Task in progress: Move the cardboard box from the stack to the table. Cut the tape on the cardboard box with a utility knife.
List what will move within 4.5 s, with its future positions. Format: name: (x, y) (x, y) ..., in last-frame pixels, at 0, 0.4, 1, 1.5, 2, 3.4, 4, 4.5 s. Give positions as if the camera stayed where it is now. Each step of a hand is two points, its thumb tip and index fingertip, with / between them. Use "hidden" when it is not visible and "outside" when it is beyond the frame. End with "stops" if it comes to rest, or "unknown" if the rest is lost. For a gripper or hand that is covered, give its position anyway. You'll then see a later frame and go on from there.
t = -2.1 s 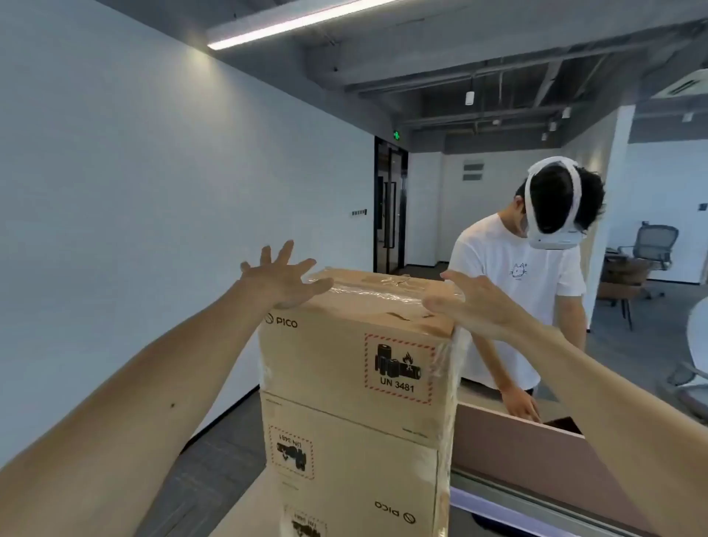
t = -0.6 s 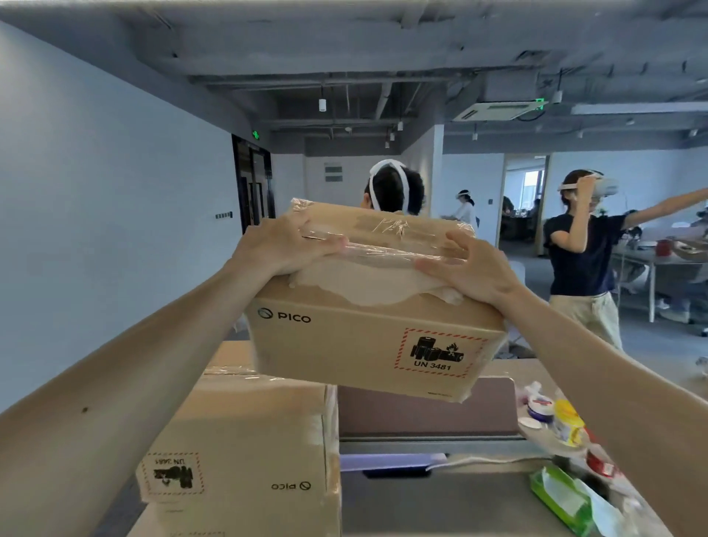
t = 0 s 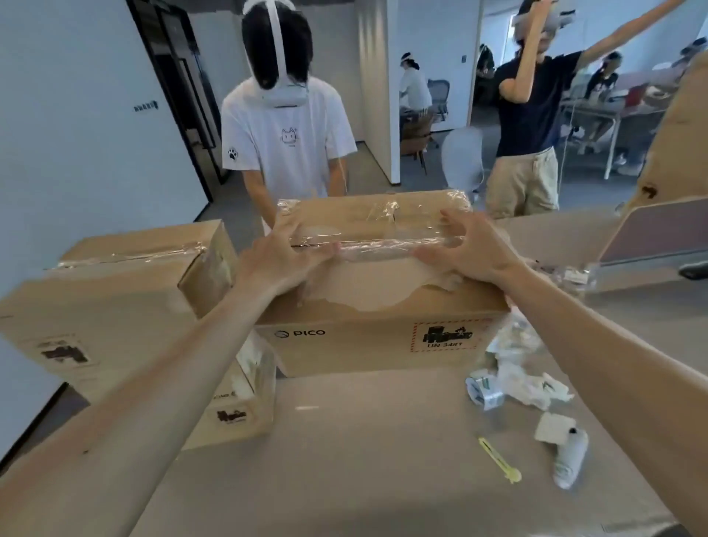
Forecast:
taped brown cardboard box: (378, 286) (374, 377) (370, 420) stops
yellow utility knife: (499, 460) (499, 460) hidden hidden (478, 419) (381, 361) (304, 398) (291, 403)
left hand: (339, 240)/(301, 215) (338, 350)/(304, 331) (335, 417)/(310, 391) (356, 422)/(337, 392) (408, 418)/(384, 379) (329, 410)/(311, 397) (322, 429)/(309, 389) (322, 429)/(308, 387)
right hand: (412, 248)/(440, 211) (402, 355)/(424, 317) (398, 413)/(413, 374) (407, 420)/(437, 381) (484, 434)/(486, 435) (392, 383)/(389, 379) (323, 415)/(325, 416) (313, 416)/(320, 422)

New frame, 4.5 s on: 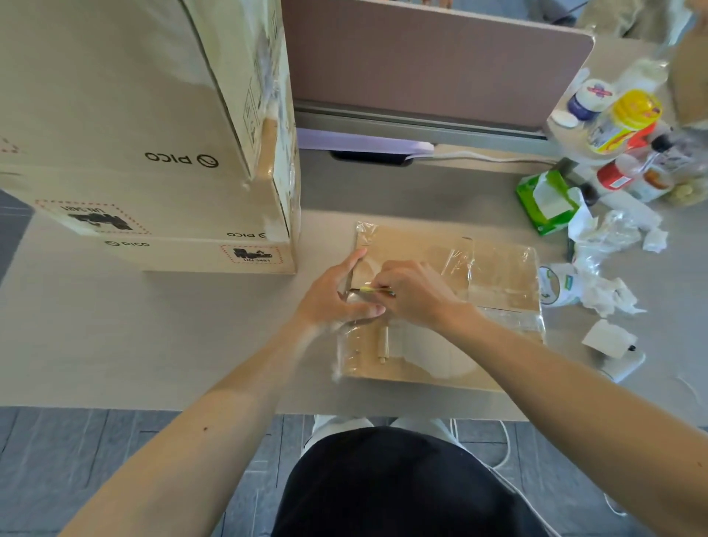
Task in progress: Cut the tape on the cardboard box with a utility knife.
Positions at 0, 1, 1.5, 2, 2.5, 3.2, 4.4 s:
yellow utility knife: (371, 290) (458, 303) (477, 307) (536, 313) (553, 318) (592, 313) (553, 305)
left hand: (384, 309)/(365, 246) (388, 309)/(368, 250) (472, 322)/(461, 256) (480, 330)/(456, 257) (482, 329)/(456, 257) (514, 315)/(486, 255) (554, 335)/(521, 268)
right hand: (374, 291)/(382, 298) (471, 297)/(477, 312) (493, 300)/(495, 314) (546, 305)/(564, 321) (565, 309)/(580, 326) (597, 312)/(613, 332) (560, 314)/(556, 329)

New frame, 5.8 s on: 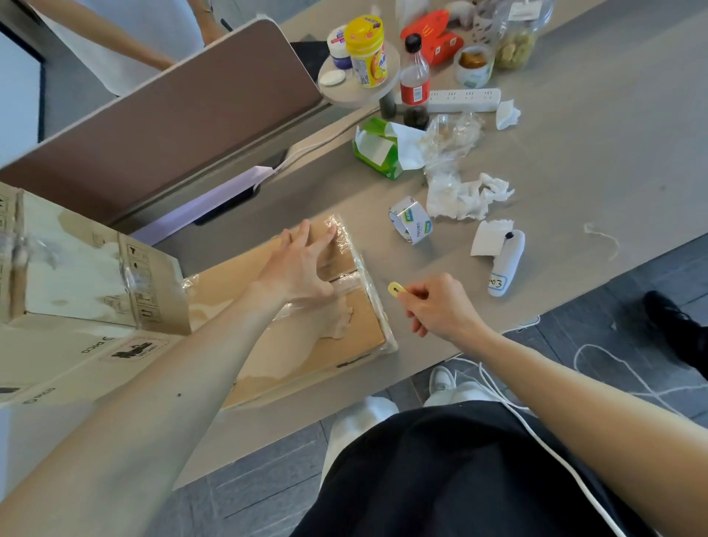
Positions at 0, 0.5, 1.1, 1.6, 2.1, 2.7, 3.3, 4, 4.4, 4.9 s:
yellow utility knife: (396, 290) (326, 283) (196, 329) (165, 340) (178, 341) (174, 332) (173, 336) (166, 358) (169, 339) (180, 357)
left hand: (355, 285)/(331, 226) (300, 292)/(302, 284) (189, 316)/(220, 323) (172, 336)/(185, 345) (182, 340)/(192, 358) (179, 328)/(186, 350) (180, 331)/(179, 359) (173, 353)/(169, 382) (182, 336)/(170, 366) (187, 354)/(181, 383)
right hand: (402, 291)/(410, 317) (335, 280)/(339, 301) (198, 311)/(207, 305) (225, 327)/(226, 303) stops

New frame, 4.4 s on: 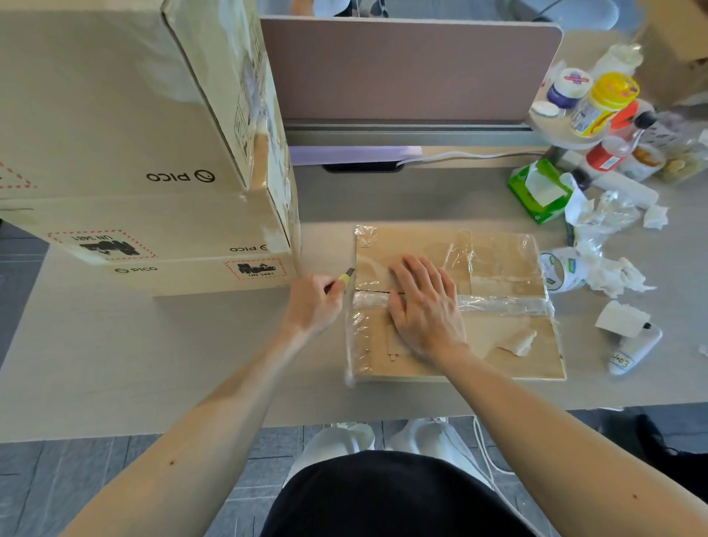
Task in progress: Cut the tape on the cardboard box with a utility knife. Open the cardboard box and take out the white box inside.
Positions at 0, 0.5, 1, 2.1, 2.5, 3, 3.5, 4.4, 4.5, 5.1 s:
taped brown cardboard box: (454, 302) (454, 302) (454, 302) (454, 302) (454, 302) (448, 305) (454, 308) (442, 315) (444, 314) (448, 320)
yellow utility knife: (343, 280) (343, 302) (343, 326) (304, 391) stops
left hand: (341, 281)/(325, 307) (341, 301)/(323, 328) (344, 324)/(321, 356) (305, 387)/(297, 388) (387, 257)/(377, 234) (421, 282)/(423, 226) (422, 283)/(422, 224) (439, 184)/(435, 152) (429, 189)/(429, 145) (436, 281)/(419, 227)
right hand: (396, 293)/(398, 267) (396, 294)/(397, 269) (397, 294)/(397, 269) (398, 292)/(397, 269) (424, 301)/(431, 284) (431, 332)/(449, 290) (482, 345)/(495, 343) (465, 343)/(504, 300) (469, 342)/(505, 301) (477, 323)/(508, 289)

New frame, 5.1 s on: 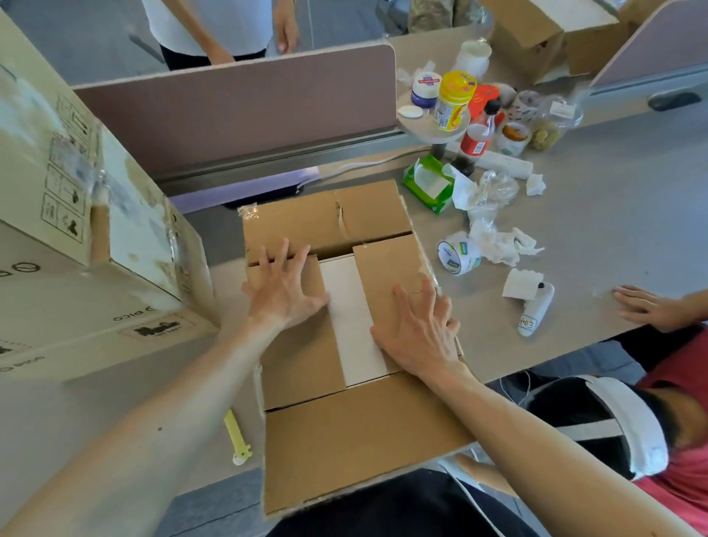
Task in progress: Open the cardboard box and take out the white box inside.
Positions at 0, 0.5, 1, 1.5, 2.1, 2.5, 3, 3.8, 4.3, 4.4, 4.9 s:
taped brown cardboard box: (354, 330) (355, 328) (361, 327) (358, 326) (376, 323) (386, 322) stops
white box: (353, 319) (353, 319) (353, 319) (353, 319) (353, 319) (353, 319) (381, 314) stops
left hand: (333, 297)/(309, 249) (289, 276)/(275, 225) (210, 304)/(204, 251) (264, 328)/(255, 293) (281, 333)/(273, 294) (320, 315)/(303, 295) (358, 334)/(320, 307) (358, 339)/(317, 301) (358, 336)/(320, 300) (357, 338)/(319, 302) (365, 334)/(326, 298)
right hand: (373, 328)/(396, 288) (406, 304)/(409, 272) (478, 272)/(485, 249) (443, 297)/(458, 248) (453, 295)/(454, 253) (462, 286)/(453, 260) (443, 318)/(442, 280) (433, 325)/(445, 287) (434, 320)/(446, 287) (432, 320)/(446, 288) (431, 314)/(439, 278)

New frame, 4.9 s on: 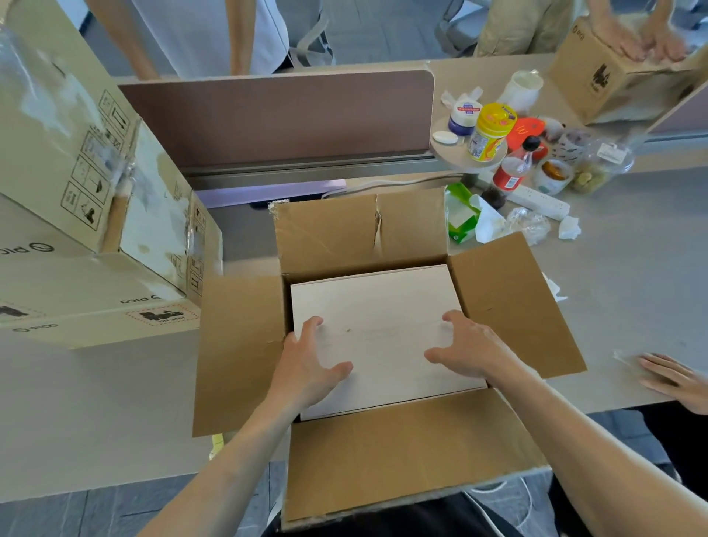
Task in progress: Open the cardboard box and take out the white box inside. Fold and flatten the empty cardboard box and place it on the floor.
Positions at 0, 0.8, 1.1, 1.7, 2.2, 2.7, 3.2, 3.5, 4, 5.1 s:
white box: (382, 340) (413, 296) (420, 292) (459, 240) (394, 278) (130, 473) outside outside outside outside
left hand: (354, 358)/(323, 315) (382, 314)/(347, 269) (382, 303)/(340, 262) (393, 251)/(340, 206) (336, 320)/(228, 266) (157, 491)/(10, 475) outside outside outside (211, 334)/(218, 307)
right hand: (426, 351)/(442, 314) (435, 300)/(455, 262) (445, 304)/(461, 266) (467, 244)/(491, 205) (402, 251)/(417, 189) (213, 377)/(202, 300) (43, 455)/(70, 371) (31, 448)/(61, 380) (38, 453)/(73, 389) (258, 321)/(254, 304)

